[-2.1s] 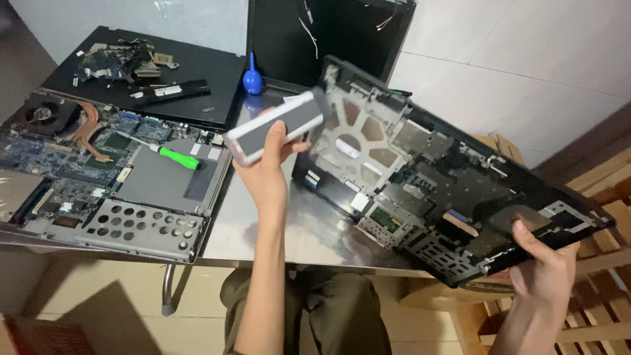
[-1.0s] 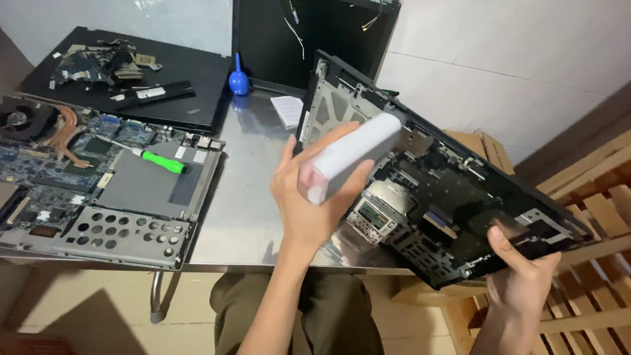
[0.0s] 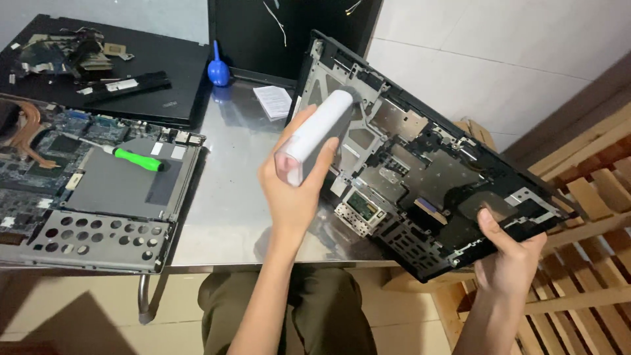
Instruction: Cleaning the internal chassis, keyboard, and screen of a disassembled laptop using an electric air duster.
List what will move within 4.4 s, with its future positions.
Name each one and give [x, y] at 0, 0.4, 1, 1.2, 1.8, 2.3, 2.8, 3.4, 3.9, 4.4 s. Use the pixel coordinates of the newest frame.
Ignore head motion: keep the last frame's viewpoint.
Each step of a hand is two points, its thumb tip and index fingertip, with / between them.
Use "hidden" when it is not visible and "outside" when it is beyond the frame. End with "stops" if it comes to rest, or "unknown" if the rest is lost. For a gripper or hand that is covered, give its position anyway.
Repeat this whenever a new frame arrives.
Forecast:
white and gray cleaning brush: [315, 138] [319, 145] [295, 126] [324, 150] [304, 147] [325, 170] [293, 151] [303, 176] [319, 178] [326, 187]
black laptop palmrest frame: [414, 166] [413, 165] [412, 163] [412, 163] [417, 160] [420, 161] [423, 159] [419, 160] [424, 161] [430, 171]
left hand: [340, 150]/[323, 116] [334, 151]/[322, 123] [310, 134]/[289, 106] [334, 163]/[328, 132] [317, 160]/[305, 130] [335, 187]/[331, 155] [308, 162]/[293, 133] [312, 178]/[304, 156] [324, 185]/[319, 157] [337, 194]/[334, 166]
right hand: [485, 212]/[506, 196] [486, 211]/[503, 197] [484, 207]/[501, 194] [485, 208]/[506, 191] [491, 208]/[513, 191] [492, 207]/[511, 193] [493, 204]/[520, 193] [494, 203]/[522, 199] [495, 202]/[514, 191] [499, 205]/[515, 194]

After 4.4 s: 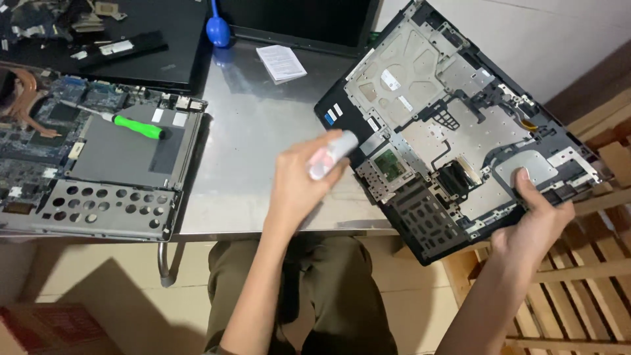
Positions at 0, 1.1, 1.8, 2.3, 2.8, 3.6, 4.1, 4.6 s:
white and gray cleaning brush: [332, 154] [430, 226] [456, 256] [426, 208] [404, 195] [382, 201] [404, 190] [367, 151]
left hand: [345, 161]/[341, 132] [428, 242]/[442, 211] [454, 276]/[470, 231] [434, 230]/[433, 192] [410, 216]/[408, 181] [384, 224]/[388, 190] [412, 214]/[402, 175] [373, 179]/[355, 148]
right hand: [523, 172]/[543, 160] [608, 197]/[595, 186] [606, 195]/[588, 180] [588, 203]/[606, 185] [602, 217]/[589, 174] [593, 182]/[548, 156] [590, 187]/[546, 164] [580, 189]/[565, 165]

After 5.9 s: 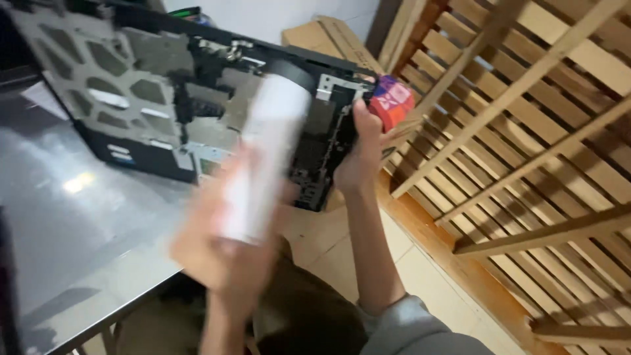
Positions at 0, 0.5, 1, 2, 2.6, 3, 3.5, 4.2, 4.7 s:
white and gray cleaning brush: [264, 153] [243, 150] [226, 161] [252, 238] [183, 169] [145, 152] [149, 163] [163, 154] outside
black laptop palmrest frame: [212, 110] [205, 113] [204, 114] [225, 122] [212, 113] [200, 114] [204, 112] [195, 116] [197, 124]
left hand: [275, 189]/[237, 156] [290, 173]/[212, 141] [246, 169]/[190, 152] [265, 252]/[253, 221] [190, 188]/[162, 162] [159, 171]/[123, 142] [179, 181]/[135, 156] [185, 179]/[141, 159] outside
right hand: [362, 106]/[343, 104] [375, 114]/[323, 118] [383, 117]/[316, 116] [312, 96]/[306, 82] [305, 100]/[298, 88] [297, 105]/[292, 92] [299, 107]/[296, 97] [300, 114]/[295, 111] [300, 118]/[297, 107]

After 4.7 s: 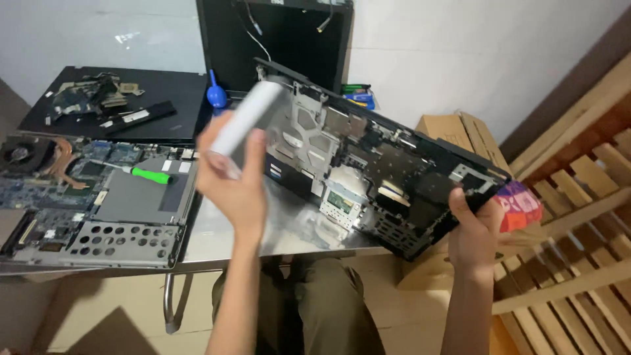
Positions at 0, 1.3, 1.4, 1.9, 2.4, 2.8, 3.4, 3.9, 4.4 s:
white and gray cleaning brush: [247, 126] [186, 124] [195, 130] [193, 144] [191, 151] [252, 169] [253, 183] [249, 191] [242, 189]
left hand: [257, 134]/[231, 117] [200, 132]/[166, 113] [201, 140]/[173, 120] [209, 156]/[177, 137] [205, 156]/[177, 142] [255, 184]/[242, 157] [255, 198]/[246, 172] [250, 207]/[240, 180] [251, 200]/[234, 179]
right hand: [457, 190]/[456, 180] [460, 192]/[460, 176] [460, 187]/[459, 184] [461, 185]/[460, 171] [461, 183]/[460, 172] [461, 181]/[461, 169] [462, 179]/[463, 167] [463, 176]/[465, 167] [463, 167]/[464, 159]

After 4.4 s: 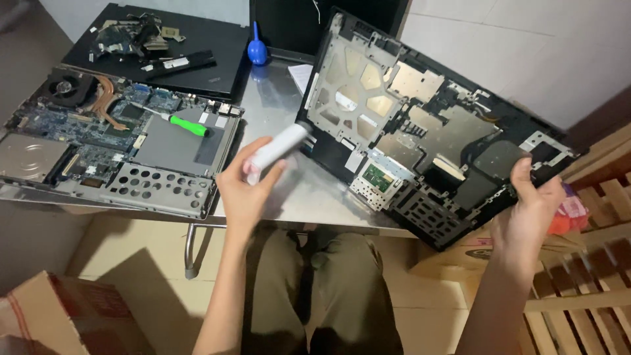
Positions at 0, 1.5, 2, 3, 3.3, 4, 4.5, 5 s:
white and gray cleaning brush: [276, 152] [335, 123] [325, 108] [297, 132] [326, 139] [321, 148] [322, 160] [359, 204]
left hand: [284, 164]/[269, 140] [319, 128]/[340, 115] [296, 124]/[310, 81] [282, 141]/[256, 128] [322, 157]/[305, 136] [315, 162]/[301, 147] [317, 170]/[307, 154] [342, 206]/[334, 195]
right hand: [524, 157]/[525, 148] [513, 175]/[508, 164] [509, 172]/[503, 163] [514, 168]/[511, 157] [506, 163]/[508, 151] [515, 159]/[518, 148] stops

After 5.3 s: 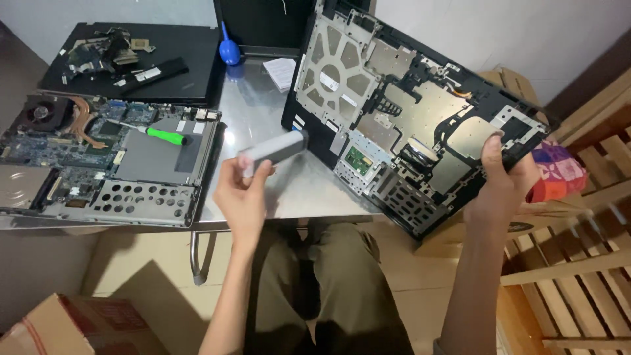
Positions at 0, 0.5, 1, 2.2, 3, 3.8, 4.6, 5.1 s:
white and gray cleaning brush: [272, 153] [304, 157] [332, 155] [339, 132] [302, 107] [372, 137] [495, 212] [469, 212]
black laptop palmrest frame: [401, 122] [402, 122] [402, 124] [398, 123] [389, 125] [387, 124] [393, 118] [393, 118]
left hand: [266, 165]/[258, 165] [295, 163]/[283, 161] [315, 161]/[302, 154] [319, 144]/[304, 135] [291, 131]/[266, 125] [375, 174]/[331, 152] [474, 257]/[480, 197] [459, 247]/[448, 211]
right hand: [496, 137]/[495, 133] [493, 141]/[491, 136] [492, 144]/[488, 141] [488, 147]/[482, 148] [479, 153]/[472, 160] [526, 171]/[497, 140] [550, 186]/[516, 137] [521, 186]/[547, 177]

